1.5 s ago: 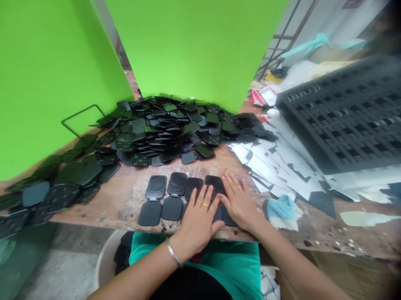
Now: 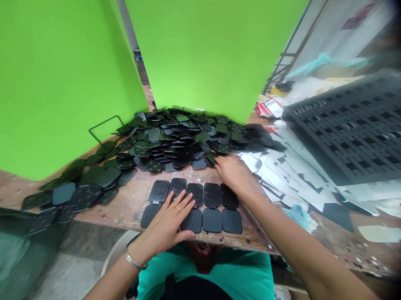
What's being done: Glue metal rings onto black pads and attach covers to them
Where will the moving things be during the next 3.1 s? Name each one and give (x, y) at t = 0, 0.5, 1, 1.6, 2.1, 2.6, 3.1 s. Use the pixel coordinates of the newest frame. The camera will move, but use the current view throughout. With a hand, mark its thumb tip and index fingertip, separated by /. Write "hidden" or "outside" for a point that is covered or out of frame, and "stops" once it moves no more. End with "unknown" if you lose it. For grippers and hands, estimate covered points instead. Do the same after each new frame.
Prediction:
black hinged pad: (212, 159) (235, 192) (233, 220) (249, 247) (259, 233) (252, 232) (250, 206)
blue and white cloth: (300, 218) (298, 219) (297, 219) (278, 210) (303, 223) stops
left hand: (193, 234)/(198, 201) (213, 221)/(219, 191) (224, 197)/(249, 214) (250, 217)/(264, 246) (272, 237)/(250, 207) (266, 232)/(257, 221) (231, 220)/(236, 205)
right hand: (216, 164)/(214, 161) (255, 180)/(247, 182) (294, 220)/(284, 214) (277, 208)/(265, 202) (276, 214)/(264, 212) (255, 211)/(254, 202) (249, 192)/(248, 182)

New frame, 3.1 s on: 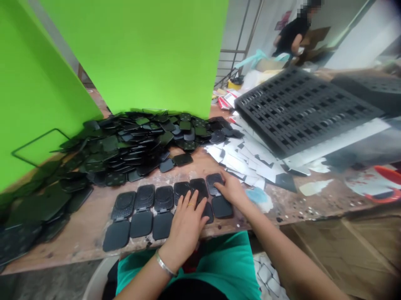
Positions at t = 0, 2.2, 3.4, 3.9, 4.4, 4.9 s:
translucent glue bottle: (314, 187) (318, 184) (228, 169) (226, 167) (225, 176) (225, 166)
left hand: (203, 215)/(206, 199) (201, 217)/(203, 205) (221, 215)/(218, 199) stops
right hand: (216, 183)/(215, 174) (309, 187)/(322, 189) (226, 165)/(230, 170) (221, 166)/(228, 170) (220, 176)/(227, 180) (221, 166)/(229, 170)

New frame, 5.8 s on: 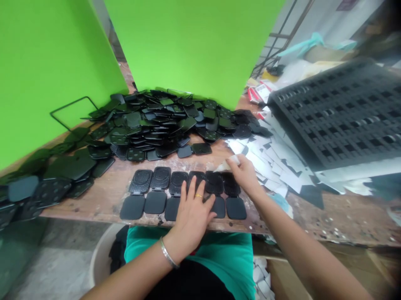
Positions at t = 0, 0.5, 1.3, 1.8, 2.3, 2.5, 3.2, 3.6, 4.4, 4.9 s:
translucent glue bottle: (230, 163) (228, 172) (231, 168) (213, 163) (203, 172) (198, 162) (200, 166) (191, 161) (188, 160) (182, 162)
left hand: (215, 212)/(215, 195) (216, 213)/(214, 195) (208, 214)/(207, 194) (197, 212)/(196, 195) (198, 213)/(196, 195) (198, 213)/(197, 195) (177, 210)/(177, 195) (176, 210)/(177, 196) (178, 211)/(178, 196) (161, 207)/(159, 193)
right hand: (228, 159)/(233, 164) (223, 170)/(229, 176) (233, 160)/(234, 166) (209, 158)/(213, 164) (198, 170)/(204, 175) (194, 163)/(198, 166) (197, 160)/(201, 165) (186, 159)/(191, 163) (183, 161)/(190, 164) (177, 155)/(184, 162)

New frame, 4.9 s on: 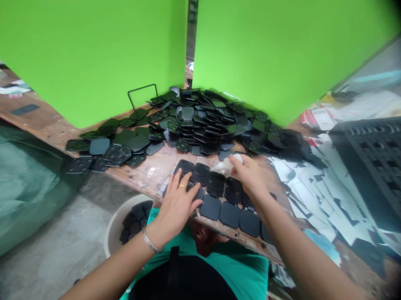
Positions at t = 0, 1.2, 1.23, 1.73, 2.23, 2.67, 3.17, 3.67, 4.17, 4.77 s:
translucent glue bottle: (231, 163) (214, 155) (216, 156) (209, 156) (199, 154) (185, 153) (214, 163) outside outside outside
black slotted foam tray: (379, 175) (379, 175) (379, 175) (379, 175) (379, 175) (379, 175) (379, 175) (379, 175) (379, 175) outside
left hand: (199, 198)/(199, 184) (198, 200)/(200, 185) (198, 200)/(200, 185) (181, 194)/(182, 180) (182, 196)/(183, 180) (182, 196)/(182, 180) (180, 191)/(181, 178) (218, 205)/(219, 192) (239, 212)/(245, 205) (249, 215)/(256, 212)
right hand: (229, 155)/(231, 163) (210, 154)/(215, 157) (212, 155)/(217, 158) (206, 150)/(209, 156) (197, 153)/(202, 157) (182, 153)/(185, 155) (213, 158)/(214, 159) (383, 242)/(385, 236) outside (400, 156)/(394, 155)

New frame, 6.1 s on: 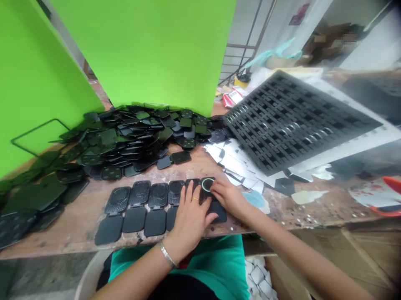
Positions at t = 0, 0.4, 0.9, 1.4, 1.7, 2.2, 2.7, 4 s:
black slotted foam tray: (291, 121) (291, 121) (291, 119) (283, 124) stops
silver metal ring: hidden hidden hidden (246, 143) (202, 178) (191, 183) (194, 187) (193, 188)
left hand: (215, 214)/(211, 197) (215, 214)/(211, 197) (214, 212)/(210, 197) (196, 218)/(193, 200) (197, 220)/(193, 201) (198, 221)/(193, 201) (196, 220)/(193, 201) (180, 219)/(179, 202)
right hand: (213, 190)/(210, 194) (216, 184)/(213, 184) (265, 123)/(262, 123) (246, 142)/(247, 140) (205, 178)/(208, 176) (197, 187)/(194, 189) (204, 184)/(198, 185) (272, 135)/(270, 135)

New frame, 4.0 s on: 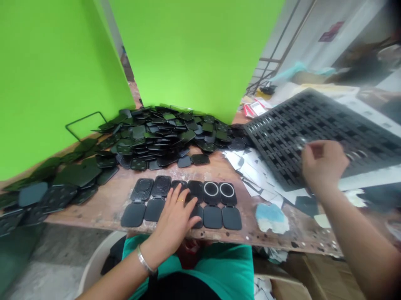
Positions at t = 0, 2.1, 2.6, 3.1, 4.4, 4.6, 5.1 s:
silver metal ring: (301, 144) (195, 187) stops
silver metal ring: hidden hidden hidden (322, 142) (178, 189) stops
left hand: (196, 216)/(197, 199) (192, 215)/(196, 201) (193, 217)/(196, 201) (196, 216)/(196, 195) (177, 217)/(176, 200) (174, 214)/(175, 200) (170, 209)/(173, 197)

